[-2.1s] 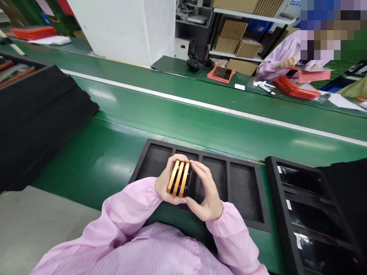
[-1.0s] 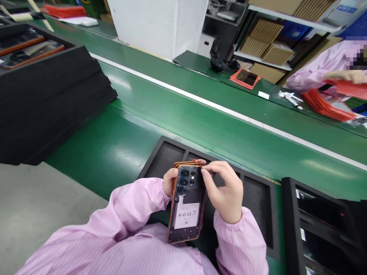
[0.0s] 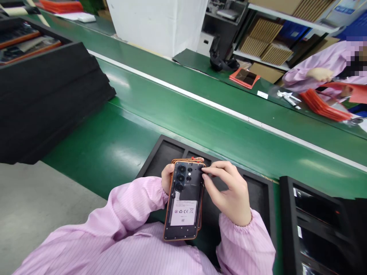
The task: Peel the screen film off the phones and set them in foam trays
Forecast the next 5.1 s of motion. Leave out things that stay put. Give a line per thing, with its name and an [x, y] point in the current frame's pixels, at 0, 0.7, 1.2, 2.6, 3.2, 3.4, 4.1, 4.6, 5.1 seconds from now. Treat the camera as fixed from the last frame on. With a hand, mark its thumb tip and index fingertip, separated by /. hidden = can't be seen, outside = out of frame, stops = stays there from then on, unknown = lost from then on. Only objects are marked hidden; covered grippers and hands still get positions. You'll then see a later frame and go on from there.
stack of orange-framed phones: [184, 199] [181, 178] [179, 181] [177, 186] [177, 189] [178, 192] stops
left hand: [175, 163]/[201, 160] [165, 144]/[187, 147] [170, 147]/[190, 150] [167, 146]/[195, 151] [168, 152]/[195, 155] [168, 154]/[195, 155] [162, 153]/[191, 153] [166, 157]/[192, 154] [165, 152]/[189, 154]
right hand: [206, 175]/[203, 171] [296, 198]/[295, 190] [217, 262]/[214, 256] [225, 229]/[226, 225] [270, 230]/[268, 222] [286, 239]/[285, 232] [258, 245]/[259, 245] [260, 247]/[261, 245] [256, 249]/[258, 246]

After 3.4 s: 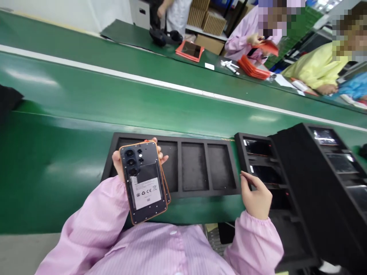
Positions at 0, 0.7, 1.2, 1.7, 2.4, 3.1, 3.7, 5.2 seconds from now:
stack of orange-framed phones: [144, 182] [142, 182] [144, 184] [144, 182] [141, 178] [141, 179] [141, 177] [141, 175]
right hand: [242, 176]/[241, 172] [229, 189]/[229, 189] [230, 190]/[230, 188] [228, 193]/[229, 190] [230, 194]/[234, 197] [228, 192]/[233, 198] [225, 191]/[227, 191] [217, 197]/[222, 190]

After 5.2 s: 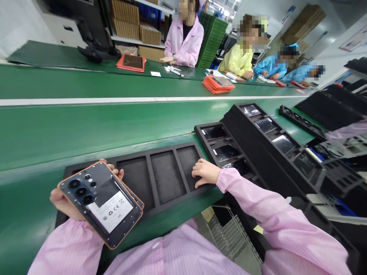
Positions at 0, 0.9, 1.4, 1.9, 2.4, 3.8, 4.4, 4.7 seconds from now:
stack of orange-framed phones: [100, 202] [100, 202] [99, 203] [107, 201] [122, 188] [123, 200] [131, 182] [128, 179]
left hand: [45, 184]/[101, 162] [41, 189]/[99, 162] [41, 189]/[99, 162] [58, 187]/[100, 162] [135, 215]/[110, 163] [129, 238]/[95, 172] [122, 203]/[131, 162] [130, 198]/[124, 163]
right hand: [194, 187]/[196, 178] [193, 191]/[192, 186] [193, 189]/[194, 188] [189, 167]/[190, 168] [122, 210]/[116, 163] [120, 206]/[111, 179] [135, 168]/[122, 179] [130, 147]/[131, 133]

